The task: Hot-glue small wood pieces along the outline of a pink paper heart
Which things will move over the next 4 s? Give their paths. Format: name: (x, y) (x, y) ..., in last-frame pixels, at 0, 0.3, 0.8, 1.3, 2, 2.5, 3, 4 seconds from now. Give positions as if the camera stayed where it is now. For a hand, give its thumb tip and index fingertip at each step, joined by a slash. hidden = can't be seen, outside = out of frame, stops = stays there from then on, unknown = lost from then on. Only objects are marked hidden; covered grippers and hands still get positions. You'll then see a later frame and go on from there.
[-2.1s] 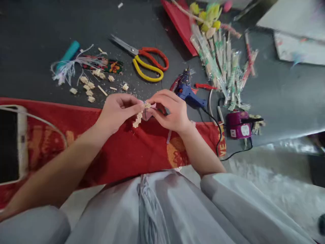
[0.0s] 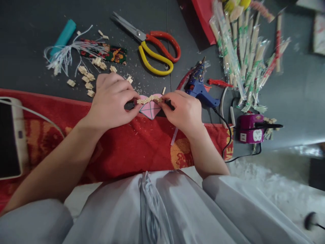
right hand: (161, 102)/(161, 102) (163, 102)/(161, 102) (161, 114)/(151, 111) (158, 118)/(145, 109) (168, 108)/(157, 97) (172, 108)/(165, 104) (168, 100)/(163, 95) (169, 99)/(169, 96)

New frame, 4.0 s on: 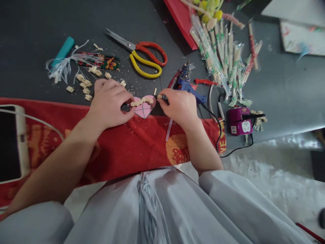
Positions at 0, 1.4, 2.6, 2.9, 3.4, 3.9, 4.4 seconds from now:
small wood piece: (159, 97) hidden hidden hidden (156, 92) (151, 97) hidden
left hand: (137, 108)/(133, 106) (149, 107)/(142, 107) (150, 102)/(143, 105) (152, 108)/(146, 111) (147, 121)/(147, 124) (140, 93)/(137, 94) (141, 91)/(134, 95)
right hand: (161, 99)/(161, 97) (149, 104)/(147, 108) (150, 104)/(145, 100) (146, 106)/(143, 102) (155, 96)/(152, 91) (147, 101)/(145, 95) (142, 105)/(141, 100)

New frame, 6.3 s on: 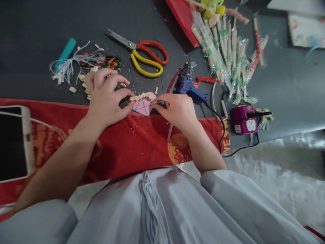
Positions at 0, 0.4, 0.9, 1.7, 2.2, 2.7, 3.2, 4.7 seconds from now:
right hand: (155, 105)/(153, 103) (157, 105)/(155, 103) (155, 103)/(156, 101) (156, 104)/(155, 105) (154, 102)/(155, 103) (156, 103)/(155, 103) (148, 104)/(155, 101) (152, 101)/(155, 103)

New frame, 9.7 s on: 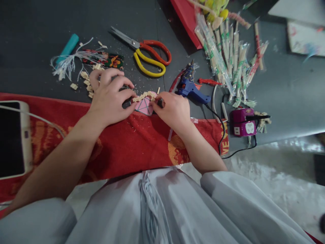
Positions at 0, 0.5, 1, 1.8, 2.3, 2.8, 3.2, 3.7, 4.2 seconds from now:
left hand: (137, 100)/(134, 99) (137, 99)/(134, 100) (138, 100)/(134, 98) (137, 99)/(135, 100) (138, 101)/(134, 99) (138, 100)/(134, 99) (138, 100)/(134, 99) (137, 101)/(134, 98) (124, 89)/(127, 89)

